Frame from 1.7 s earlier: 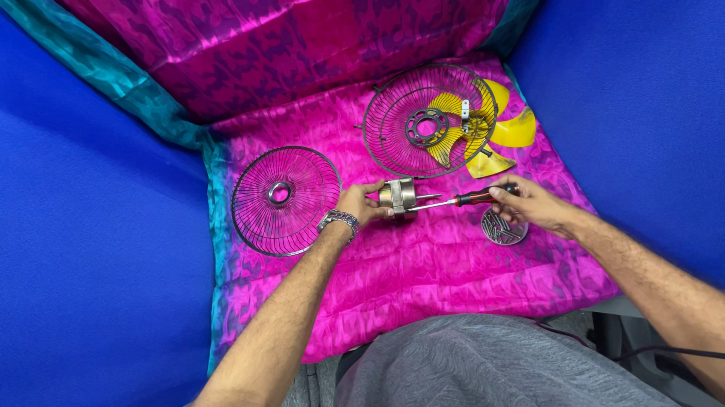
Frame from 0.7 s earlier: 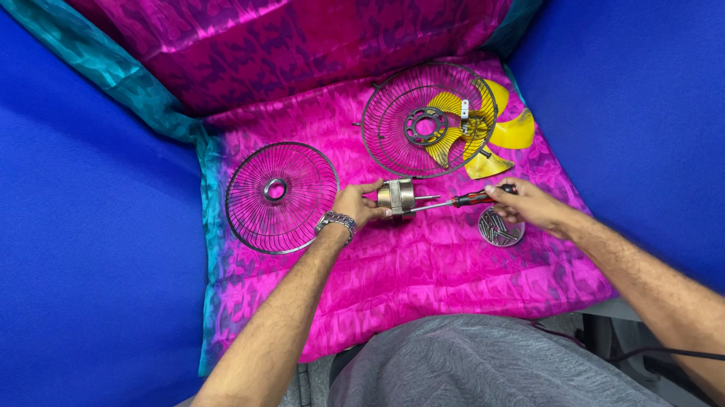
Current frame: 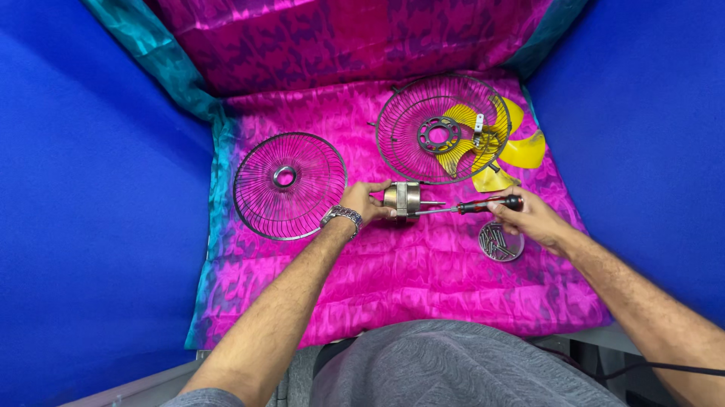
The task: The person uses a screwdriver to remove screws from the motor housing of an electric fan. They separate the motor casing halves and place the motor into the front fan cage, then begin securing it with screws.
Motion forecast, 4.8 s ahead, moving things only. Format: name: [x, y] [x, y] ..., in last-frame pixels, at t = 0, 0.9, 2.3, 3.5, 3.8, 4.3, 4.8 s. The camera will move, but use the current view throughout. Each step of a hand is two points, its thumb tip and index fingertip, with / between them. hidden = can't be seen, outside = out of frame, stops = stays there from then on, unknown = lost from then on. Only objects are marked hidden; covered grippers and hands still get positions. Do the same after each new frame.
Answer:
metal fan motor: [403, 199] [400, 205] [404, 226] [400, 217] stops
screwdriver with dark red handle: [469, 207] [489, 209] [441, 203] [470, 219] [453, 228] [451, 224] [450, 222]
left hand: [392, 217]/[387, 180] [392, 223]/[383, 188] [383, 261]/[360, 231] [384, 243]/[387, 240] [383, 254]/[385, 251] [406, 258]/[410, 261] [402, 253]/[404, 255]
right hand: [490, 206]/[494, 206] [530, 206]/[521, 209] [419, 240]/[423, 227] [467, 244]/[476, 242] [486, 248]/[486, 231] [456, 252]/[457, 223] [455, 251]/[460, 231]

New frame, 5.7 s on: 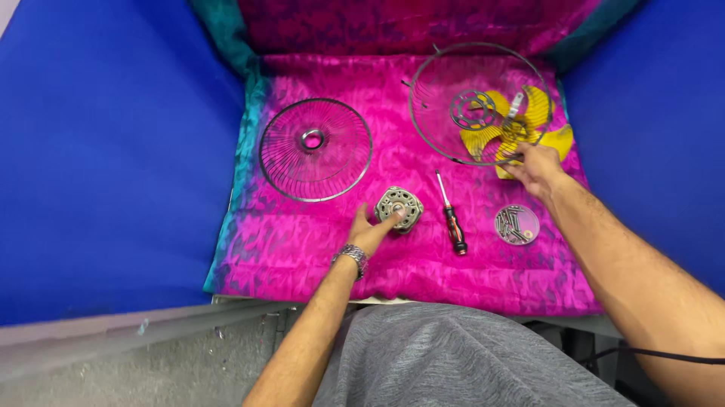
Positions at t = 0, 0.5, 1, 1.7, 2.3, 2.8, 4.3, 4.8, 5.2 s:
large wire fan cage with perforated hub: [477, 107] [478, 90] [421, 158] [423, 167] [414, 175] [417, 175] [435, 196] [411, 219] [414, 221]
small metal bracket: [515, 106] [518, 111] [466, 152] [456, 158] [450, 169] [442, 170] [500, 165] stops
left hand: [402, 214]/[362, 202] [442, 116]/[464, 121] [440, 145]/[476, 144] [427, 147]/[438, 156] [440, 182]/[447, 171] [416, 169]/[424, 171] [401, 144]/[431, 151] [315, 207]/[338, 205] [331, 209]/[346, 211]
right hand: [518, 145]/[515, 145] [533, 169]/[518, 162] [495, 179]/[515, 137] [465, 159]/[467, 154] [454, 167]/[466, 148] [442, 168]/[452, 150] [511, 180]/[494, 184] [479, 209]/[467, 219] [476, 210]/[466, 218]

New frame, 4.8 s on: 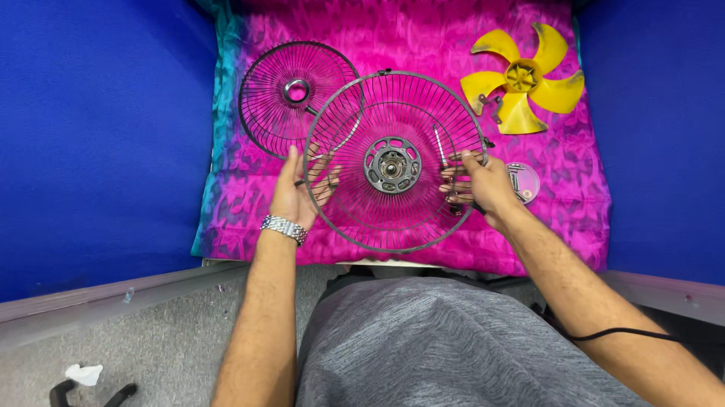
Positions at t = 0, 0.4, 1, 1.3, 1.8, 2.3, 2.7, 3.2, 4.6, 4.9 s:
metal fan motor: [392, 168] [392, 168] [392, 168] [392, 168] [392, 168] [409, 140] [409, 151] [407, 158] stops
large wire fan cage with perforated hub: [393, 164] [399, 167] [403, 159] [408, 156] stops
left hand: [290, 151]/[317, 150] [312, 155]/[329, 157] [324, 147]/[339, 151] [331, 136]/[344, 142] [328, 123]/[344, 133] [370, 166]/[376, 158] [377, 159]/[383, 151] [310, 146]/[338, 145] [428, 173]/[395, 118] [413, 161]/[405, 137]

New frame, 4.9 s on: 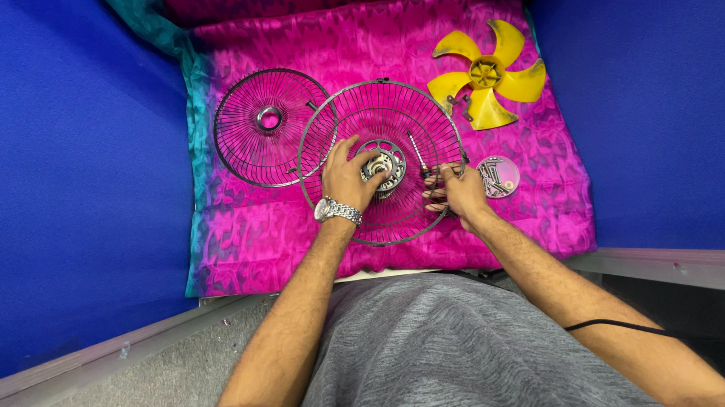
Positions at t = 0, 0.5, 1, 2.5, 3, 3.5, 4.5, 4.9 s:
large wire fan cage with perforated hub: [381, 164] [379, 164] [378, 165] [379, 164] [379, 164] [382, 167] [391, 161] [446, 99]
left hand: [387, 175]/[375, 153] [386, 183]/[372, 156] [382, 172]/[376, 162] [384, 189]/[370, 141] [380, 190]/[353, 127] [373, 185]/[355, 131] [284, 140]/[271, 132] [374, 201]/[347, 167]
right hand: [443, 165]/[435, 171] [442, 166]/[435, 171] [441, 167]/[430, 172] [440, 172]/[431, 174] [442, 167]/[433, 172] [445, 168]/[438, 170] [455, 167]/[447, 171] [497, 138]/[486, 140]

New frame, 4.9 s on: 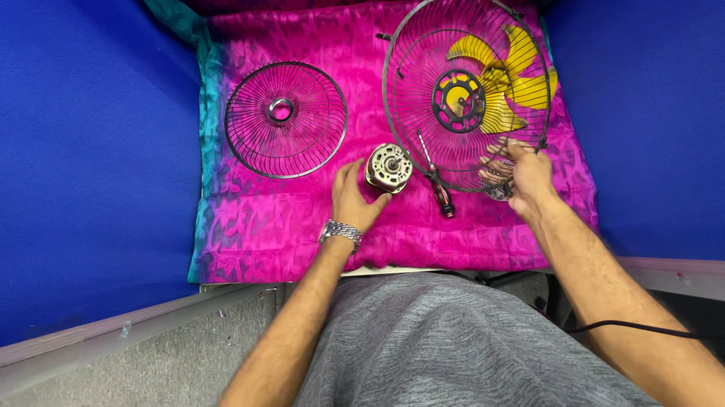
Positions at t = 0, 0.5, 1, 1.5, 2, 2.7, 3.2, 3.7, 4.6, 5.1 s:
large wire fan cage with perforated hub: [463, 98] [417, 146] [398, 158] [395, 167] stops
left hand: [384, 197]/[359, 162] [410, 191]/[392, 143] [405, 185]/[370, 146] [406, 198]/[379, 158] [409, 199]/[375, 159] [408, 198]/[373, 161] [405, 202]/[371, 160] stops
right hand: [513, 141]/[502, 142] [481, 165]/[471, 168] [462, 174]/[454, 175] [460, 177]/[449, 180] [459, 176]/[448, 179] [461, 175]/[450, 176] stops

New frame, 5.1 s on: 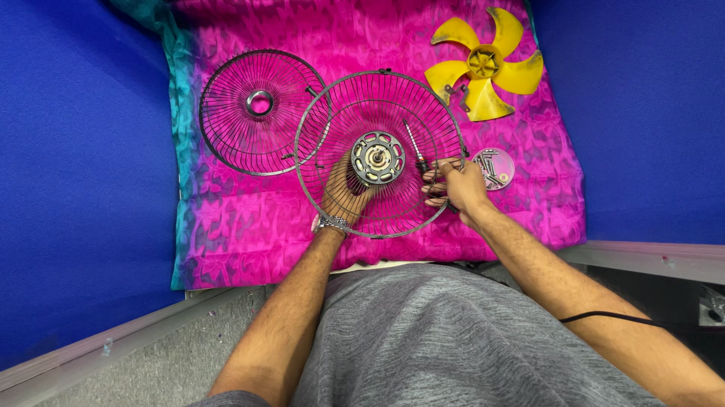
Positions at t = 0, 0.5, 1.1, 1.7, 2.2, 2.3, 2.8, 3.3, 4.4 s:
left hand: [384, 187]/[353, 149] [387, 188]/[352, 148] [287, 186]/[277, 182] [391, 160]/[385, 143] [387, 157]/[381, 148] stops
right hand: [443, 162]/[435, 167] [442, 163]/[435, 166] [440, 163]/[433, 165] [441, 164]/[433, 165] [441, 162]/[434, 163] [441, 161]/[433, 163] [442, 161]/[434, 162] [441, 161]/[433, 162] [491, 165]/[501, 161]

